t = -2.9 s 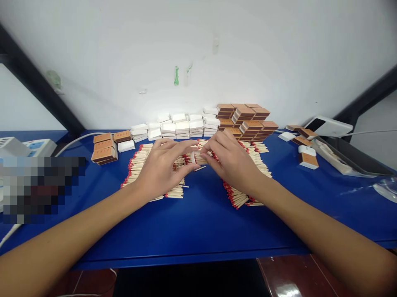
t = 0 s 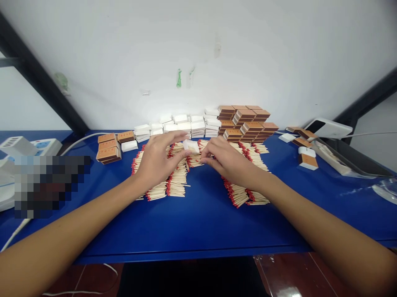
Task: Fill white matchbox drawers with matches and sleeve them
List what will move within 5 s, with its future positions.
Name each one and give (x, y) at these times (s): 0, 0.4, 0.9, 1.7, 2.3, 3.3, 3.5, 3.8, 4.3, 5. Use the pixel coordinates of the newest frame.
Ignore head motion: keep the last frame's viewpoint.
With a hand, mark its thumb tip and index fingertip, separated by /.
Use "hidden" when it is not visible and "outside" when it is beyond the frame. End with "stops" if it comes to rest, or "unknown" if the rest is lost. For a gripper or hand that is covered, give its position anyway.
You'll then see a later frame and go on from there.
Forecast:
white matchbox drawer: (191, 147) (200, 152) (200, 149) (193, 150) (191, 149) (197, 165) (197, 163) (197, 164) (190, 152) (190, 152)
left hand: (192, 152)/(188, 136) (204, 161)/(197, 141) (199, 154)/(191, 136) (187, 156)/(190, 135) (185, 155)/(190, 136) (194, 169)/(201, 150) (194, 169)/(201, 148) (194, 168)/(201, 148) (184, 157)/(188, 136) (185, 156)/(188, 136)
right hand: (202, 158)/(204, 162) (202, 150)/(204, 154) (201, 158)/(203, 147) (207, 154)/(206, 157) (201, 166)/(200, 169) (204, 159)/(205, 163) (205, 160)/(207, 163) (203, 158)/(205, 163) (200, 167)/(199, 169) (206, 165)/(209, 169)

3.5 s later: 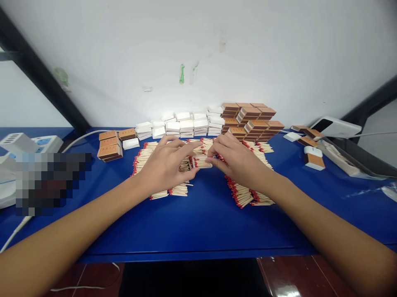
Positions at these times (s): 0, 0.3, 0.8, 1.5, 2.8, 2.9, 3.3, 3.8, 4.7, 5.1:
white matchbox drawer: (200, 162) (200, 162) (192, 150) (193, 150) (192, 150) (192, 150) (194, 152) (198, 157) (193, 150) (193, 150)
red-tipped matchstick: hidden hidden hidden hidden (200, 167) (201, 168) (203, 169) (200, 156) hidden hidden
left hand: (196, 167)/(204, 146) (197, 166)/(204, 146) (187, 155)/(191, 133) (187, 155)/(191, 134) (188, 154)/(192, 133) (188, 154)/(192, 133) (189, 156)/(194, 135) (194, 162)/(202, 142) (188, 154)/(193, 133) (188, 155)/(193, 133)
right hand: (208, 158)/(211, 162) (206, 157)/(208, 161) (203, 165)/(202, 168) (208, 164)/(212, 168) (201, 165)/(204, 167) (202, 166)/(205, 167) (205, 165)/(208, 169) (206, 156)/(206, 160) (203, 166)/(205, 169) (203, 167)/(206, 171)

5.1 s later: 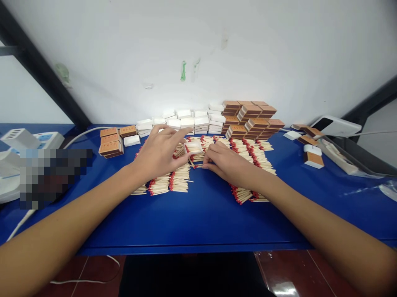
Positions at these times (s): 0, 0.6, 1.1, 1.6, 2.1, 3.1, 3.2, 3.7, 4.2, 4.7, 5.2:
white matchbox drawer: (194, 148) (200, 155) (200, 154) (193, 143) (192, 142) (193, 141) (193, 142) (192, 142) (192, 142) (198, 152) (204, 157)
left hand: (189, 152)/(194, 131) (196, 159)/(207, 138) (196, 158)/(205, 136) (187, 147)/(192, 127) (186, 145)/(190, 126) (186, 146)/(191, 127) (186, 146)/(191, 127) (186, 146)/(191, 127) (186, 146)/(191, 127) (194, 157)/(200, 136) (200, 162)/(207, 141)
right hand: (203, 165)/(207, 168) (207, 151)/(208, 156) (208, 151)/(208, 155) (204, 158)/(198, 162) (203, 162)/(196, 171) (203, 163)/(200, 168) (203, 163)/(201, 168) (202, 170)/(198, 173) (207, 168)/(207, 170) (214, 151)/(215, 154) (208, 157)/(209, 155)

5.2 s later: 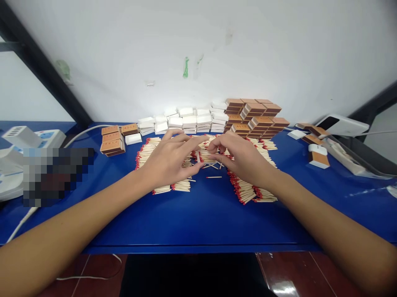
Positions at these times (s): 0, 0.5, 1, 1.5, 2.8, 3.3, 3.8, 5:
white matchbox drawer: (207, 156) (200, 147) (200, 147) (201, 151) (198, 146) (197, 145) (202, 151) (199, 147)
red-tipped matchstick: (213, 177) (213, 177) (213, 177) (209, 167) hidden hidden hidden hidden
red-tipped matchstick: hidden hidden hidden hidden (201, 173) (199, 174) (203, 152) hidden
left hand: (203, 161)/(211, 140) (195, 152)/(201, 132) (195, 152)/(201, 132) (197, 157)/(204, 135) (193, 150)/(199, 130) (192, 149)/(198, 128) (198, 156)/(205, 134) (194, 151)/(200, 131)
right hand: (211, 155)/(212, 154) (209, 174)/(209, 169) (210, 177)/(211, 171) (207, 166)/(212, 169) (202, 169)/(203, 173) (200, 171)/(203, 174) (208, 153)/(211, 155) (208, 164)/(211, 163)

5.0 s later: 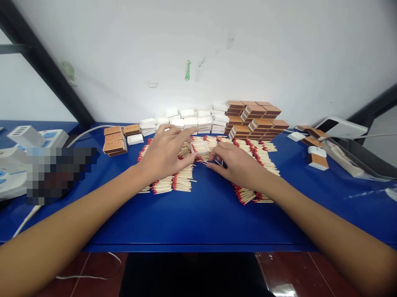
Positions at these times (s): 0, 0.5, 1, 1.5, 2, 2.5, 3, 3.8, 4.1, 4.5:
white matchbox drawer: (200, 148) (200, 148) (208, 157) (201, 146) (201, 147) (201, 147) (201, 147) (201, 147) (203, 152) (203, 148)
red-tipped matchstick: hidden hidden hidden hidden hidden hidden hidden (209, 165) (206, 154) hidden
left hand: (195, 151)/(202, 132) (195, 152)/(202, 132) (202, 161)/(213, 134) (195, 151)/(201, 128) (196, 152)/(201, 129) (195, 152)/(202, 129) (196, 152)/(202, 129) (196, 152)/(203, 129) (198, 157)/(206, 134) (197, 153)/(204, 130)
right hand: (208, 164)/(211, 163) (210, 163)/(214, 167) (211, 154)/(213, 157) (217, 154)/(228, 159) (215, 160)/(224, 165) (219, 163)/(216, 167) (222, 156)/(224, 161) (213, 162)/(216, 166) (214, 153)/(216, 158) (215, 150)/(214, 153)

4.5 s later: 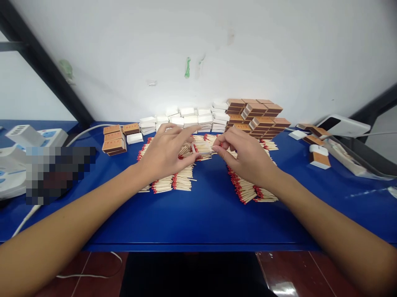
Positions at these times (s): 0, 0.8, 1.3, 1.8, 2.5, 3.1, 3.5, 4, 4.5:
white matchbox drawer: (203, 148) (198, 143) (198, 143) (198, 143) (198, 143) (199, 143) (198, 144) (198, 146) (209, 157)
red-tipped matchstick: hidden hidden hidden hidden hidden hidden (205, 165) (206, 166) (207, 152)
left hand: (197, 153)/(204, 129) (193, 148)/(198, 126) (193, 147)/(198, 125) (193, 147)/(197, 125) (192, 147)/(197, 125) (193, 147)/(197, 125) (193, 148)/(198, 126) (194, 151)/(200, 129) (202, 161)/(212, 139)
right hand: (215, 149)/(214, 152) (209, 160)/(209, 163) (208, 159)/(208, 163) (206, 159)/(203, 162) (208, 159)/(210, 162) (206, 163)/(207, 164) (207, 161)/(209, 166) (207, 161)/(210, 166) (209, 151)/(210, 156)

